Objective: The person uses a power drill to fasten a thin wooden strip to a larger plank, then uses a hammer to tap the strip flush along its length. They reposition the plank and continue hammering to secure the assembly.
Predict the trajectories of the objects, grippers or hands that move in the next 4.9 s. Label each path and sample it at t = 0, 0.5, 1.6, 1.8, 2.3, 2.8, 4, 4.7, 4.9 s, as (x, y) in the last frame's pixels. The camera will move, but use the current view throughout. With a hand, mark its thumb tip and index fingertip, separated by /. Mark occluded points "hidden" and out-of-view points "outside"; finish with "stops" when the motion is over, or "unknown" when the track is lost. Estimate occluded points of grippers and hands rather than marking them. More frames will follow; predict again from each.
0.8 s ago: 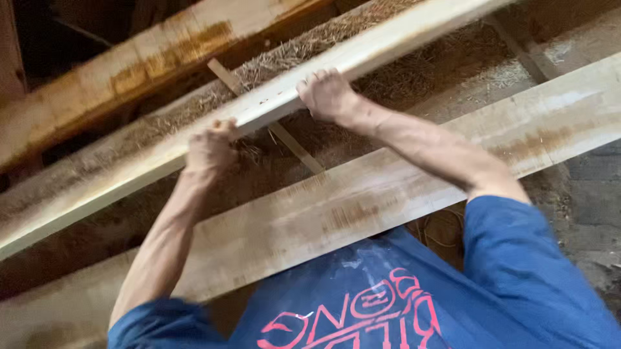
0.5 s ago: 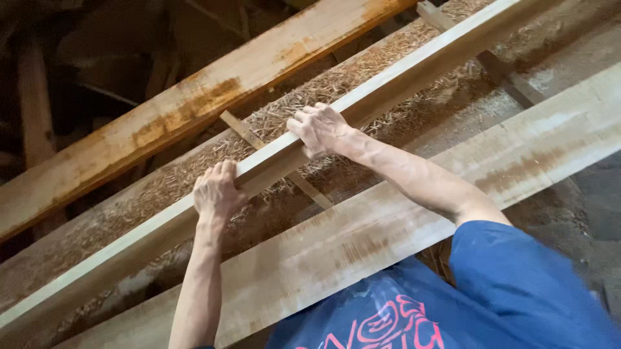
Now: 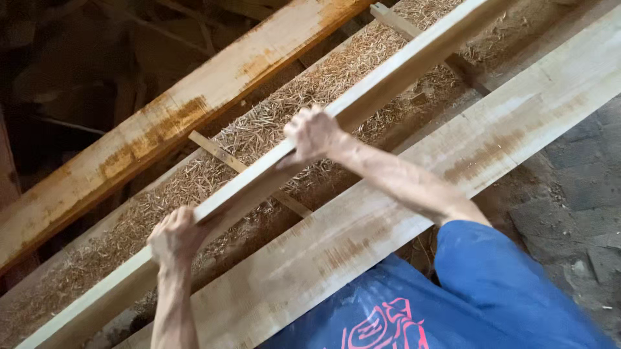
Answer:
long pale wooden plank with a clean planed edge: (254, 182) (269, 175) (325, 178) stops
left hand: (213, 213)/(188, 221) (235, 206)/(207, 199) (431, 274)/(436, 268) (475, 271)/(480, 265) (541, 241)/(541, 231) (524, 187)/(515, 183) outside outside outside
right hand: (279, 166)/(307, 138) (272, 180)/(282, 146) (441, 298)/(443, 300) (476, 294)/(477, 295) (525, 287)/(524, 287) (588, 269)/(584, 274) outside outside outside

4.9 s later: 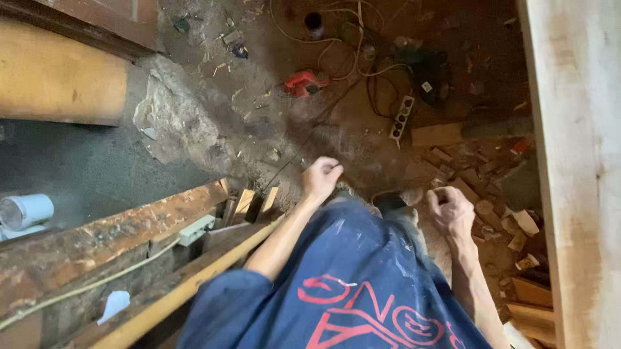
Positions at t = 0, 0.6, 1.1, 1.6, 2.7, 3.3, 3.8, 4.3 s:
left hand: (340, 166)/(335, 162) (292, 122)/(289, 137) (232, 93)/(242, 110) (132, 42)/(149, 60) outside outside outside outside
right hand: (431, 194)/(437, 193) (404, 109)/(408, 109) (364, 90)/(372, 91) (275, 55)/(287, 59) outside outside outside outside

